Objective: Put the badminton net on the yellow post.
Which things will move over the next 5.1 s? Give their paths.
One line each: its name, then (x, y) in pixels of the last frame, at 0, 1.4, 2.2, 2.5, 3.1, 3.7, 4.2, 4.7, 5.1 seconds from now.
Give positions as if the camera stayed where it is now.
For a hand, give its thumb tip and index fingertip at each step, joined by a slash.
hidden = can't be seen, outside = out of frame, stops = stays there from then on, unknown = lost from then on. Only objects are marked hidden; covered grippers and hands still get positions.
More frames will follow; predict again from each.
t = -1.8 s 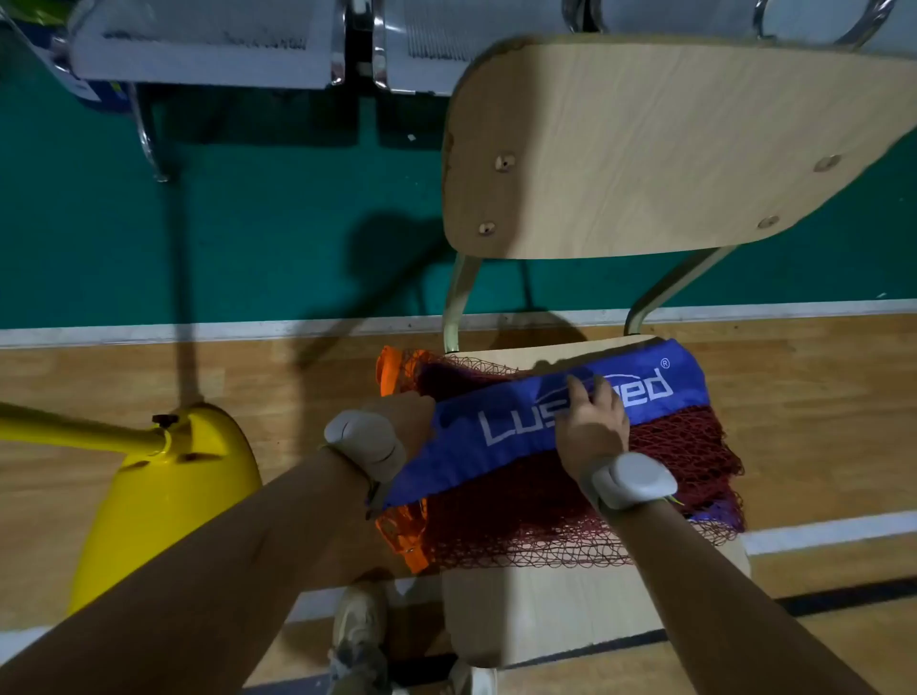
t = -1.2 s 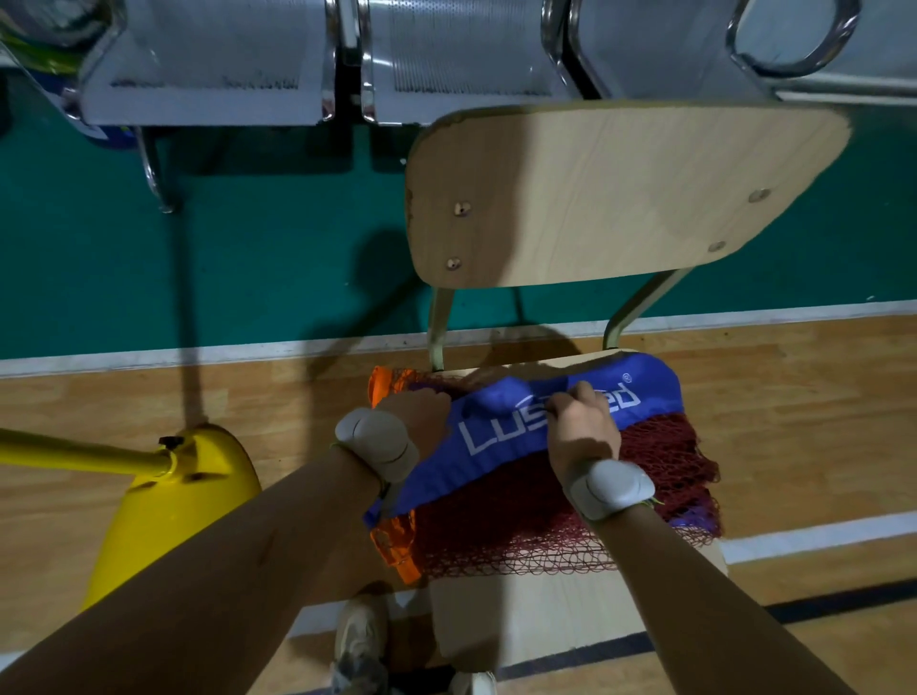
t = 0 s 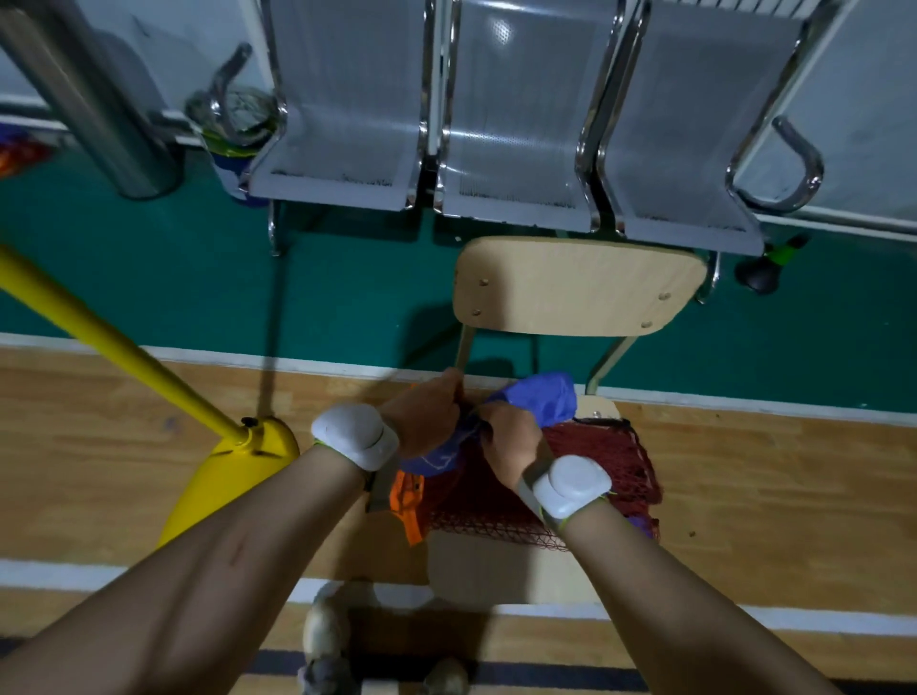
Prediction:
red badminton net with blue sleeve: (494, 480) (18, 536) outside outside (43, 295) hidden hidden hidden hidden
left hand: (454, 405)/(460, 388) outside outside outside outside unknown
right hand: (483, 414)/(465, 398) (65, 237)/(42, 229) unknown

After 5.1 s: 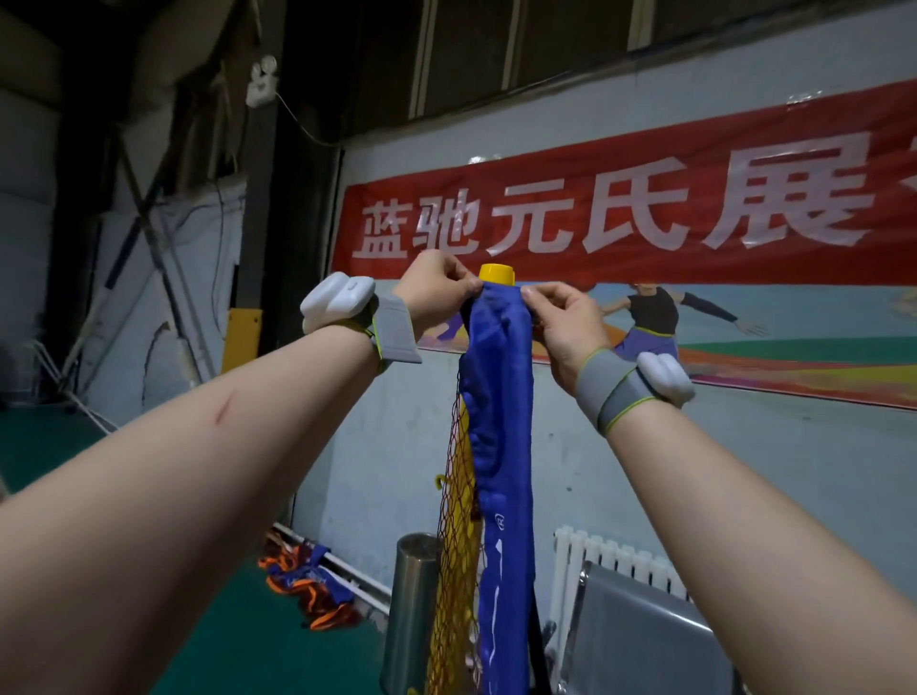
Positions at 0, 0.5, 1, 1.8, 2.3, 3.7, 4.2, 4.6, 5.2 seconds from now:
red badminton net with blue sleeve: (494, 487) (497, 428) (499, 436) (461, 464) (450, 502) (575, 505) (545, 506) (542, 505) (551, 511)
left hand: (475, 277)/(475, 292) (470, 249)/(471, 257) (466, 288)/(471, 289) (463, 366)/(464, 378) (445, 360)/(450, 408) (452, 341)/(454, 330) (462, 350)/(459, 360) (460, 360)/(453, 373) (455, 427)/(444, 439)
right hand: (519, 288)/(518, 292) (511, 257)/(511, 262) (510, 300)/(515, 287) (509, 358)/(508, 351) (547, 363)/(549, 365) (577, 362)/(599, 350) (504, 363)/(513, 359) (506, 377)/(510, 371) (507, 431)/(508, 428)

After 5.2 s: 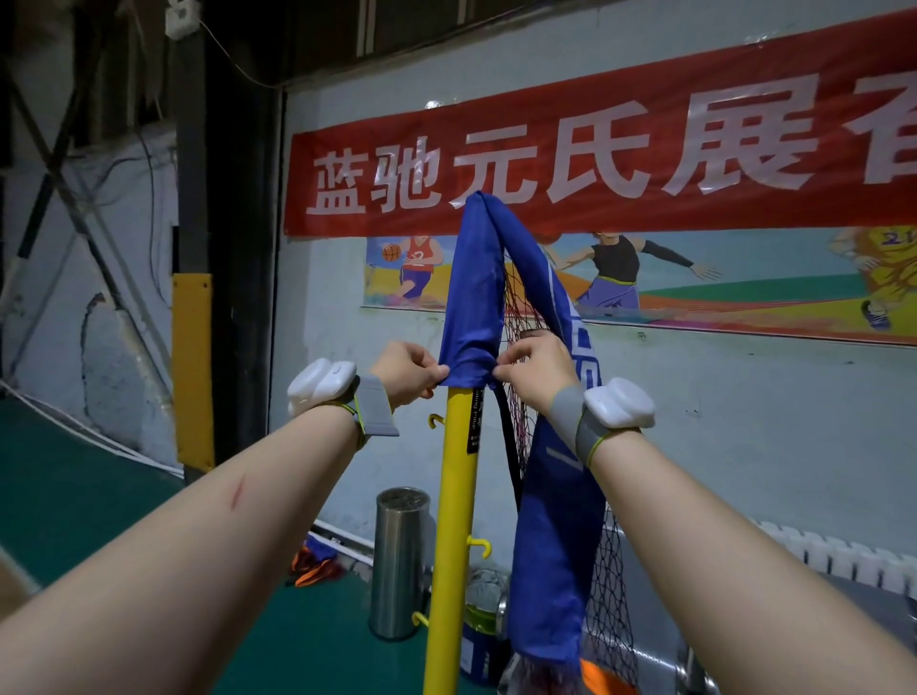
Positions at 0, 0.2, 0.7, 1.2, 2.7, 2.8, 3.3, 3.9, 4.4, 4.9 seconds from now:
red badminton net with blue sleeve: (545, 437) (545, 442) (535, 429) (519, 425) (516, 421) (515, 424) (493, 413) (490, 404) (482, 398) (487, 391)
left hand: (447, 364)/(438, 376) (445, 389)/(434, 398) (441, 322)/(448, 311) (445, 323)/(446, 338) (443, 328)/(452, 340) (441, 338)/(450, 351) (435, 385)/(444, 394) (441, 319)/(445, 327) (439, 374)/(439, 381) (437, 308)/(444, 313)
right hand: (498, 366)/(499, 363) (502, 368)/(496, 366) (514, 327)/(508, 316) (500, 342)/(494, 335) (496, 346)/(493, 347) (494, 355)/(493, 358) (490, 401)/(486, 402) (490, 340)/(490, 337) (492, 392)/(496, 393) (499, 341)/(494, 343)

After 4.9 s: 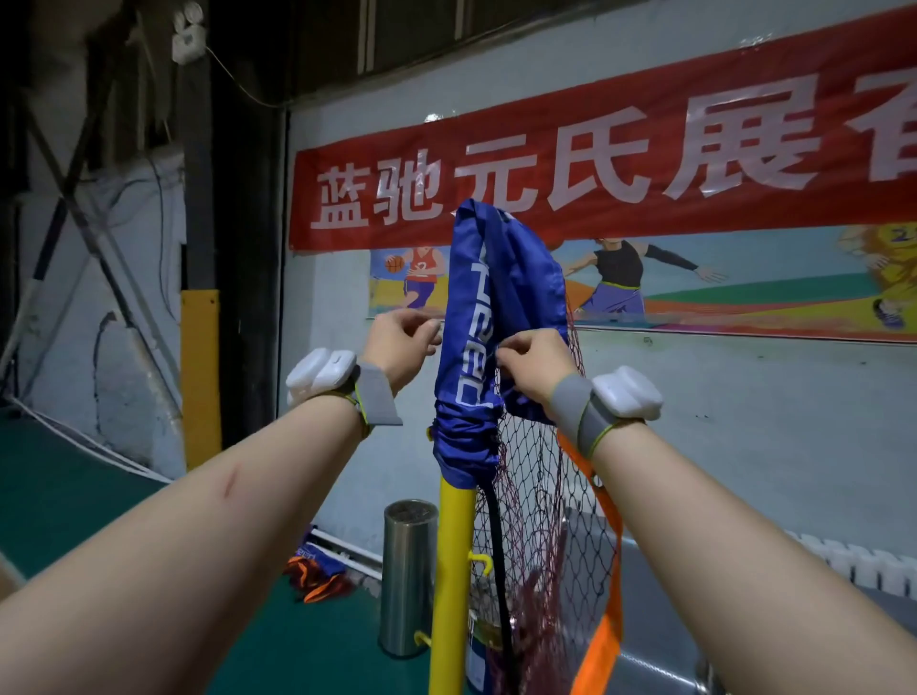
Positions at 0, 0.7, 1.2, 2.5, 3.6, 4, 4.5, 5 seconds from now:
left hand: (431, 319)/(439, 324) (435, 373)/(432, 388) (427, 340)/(435, 351) (432, 362)/(438, 379) (437, 364)/(440, 371) (428, 364)/(446, 358) (439, 324)/(446, 327) (437, 368)/(438, 381)
right hand: (496, 351)/(491, 353) (490, 399)/(497, 405) (501, 369)/(497, 370) (510, 387)/(489, 380) (504, 380)/(488, 377) (514, 380)/(498, 378) (500, 343)/(497, 331) (509, 383)/(487, 374)

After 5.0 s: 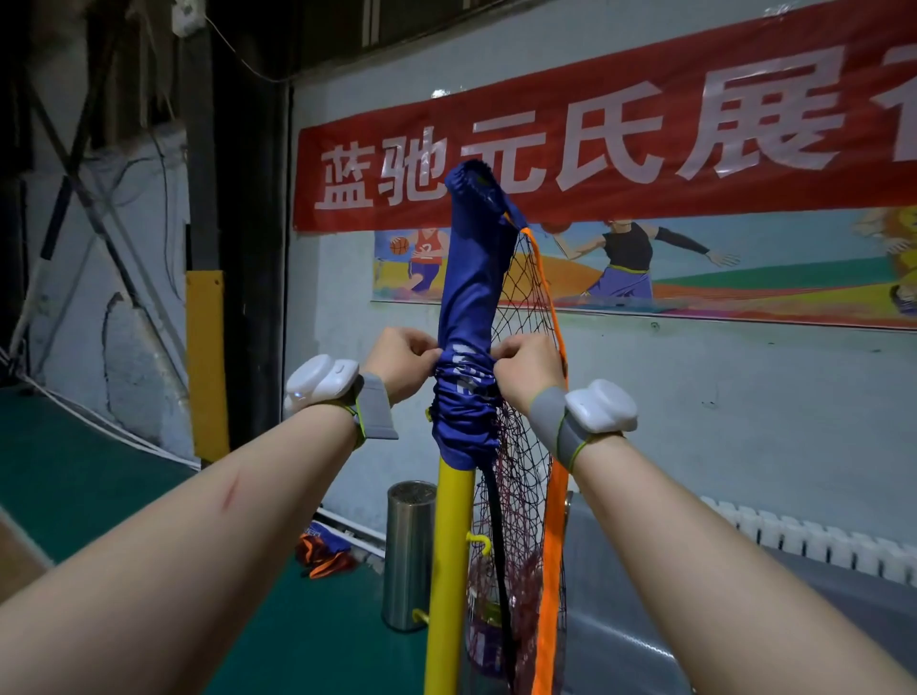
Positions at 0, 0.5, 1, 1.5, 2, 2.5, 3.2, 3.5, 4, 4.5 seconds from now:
red badminton net with blue sleeve: (479, 387) (476, 382) (480, 378) (478, 380) (481, 374) (477, 378) (467, 386) (454, 390) (460, 364) (457, 364)
left hand: (437, 348)/(439, 361) (422, 344)/(436, 331) (439, 298)/(450, 306) (439, 329)/(443, 341) (441, 277)/(454, 272) (438, 297)/(452, 305) (410, 353)/(422, 343) (392, 387)/(408, 384) (415, 399)/(429, 401) (423, 412)/(442, 414)
right hand: (511, 364)/(488, 355) (502, 348)/(506, 333) (497, 311)/(487, 296) (500, 337)/(483, 338) (507, 313)/(495, 319) (500, 315)/(492, 288) (494, 343)/(495, 302) (476, 356)/(479, 322) (446, 373)/(437, 378) (432, 386)/(431, 390)

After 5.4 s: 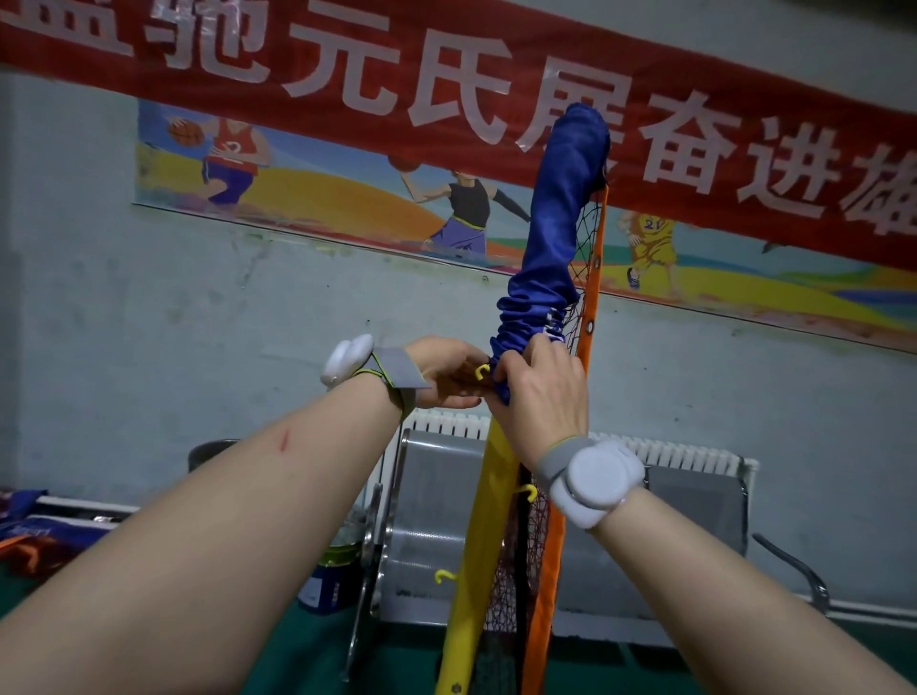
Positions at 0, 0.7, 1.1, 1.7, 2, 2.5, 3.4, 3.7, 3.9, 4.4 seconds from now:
red badminton net with blue sleeve: (542, 315) (539, 317) (535, 317) (535, 318) (535, 326) (534, 331) (537, 343) (530, 349) (526, 355) (525, 358)
left hand: (489, 370)/(491, 378) (483, 367)/(485, 372) (477, 363)/(481, 369) (465, 378)/(464, 379) (464, 397)/(467, 397) (460, 405)/(461, 406) (478, 398)/(477, 401) (476, 432)/(477, 432) (466, 443)/(468, 448) (465, 403)/(475, 409)
right hand: (497, 404)/(511, 388) (497, 360)/(501, 366) (491, 355)/(492, 357) (481, 368)/(482, 365) (478, 390)/(480, 386) (485, 394)/(488, 394) (509, 402)/(548, 374) (497, 434)/(531, 403) (489, 453)/(527, 420) (514, 398)/(526, 380)

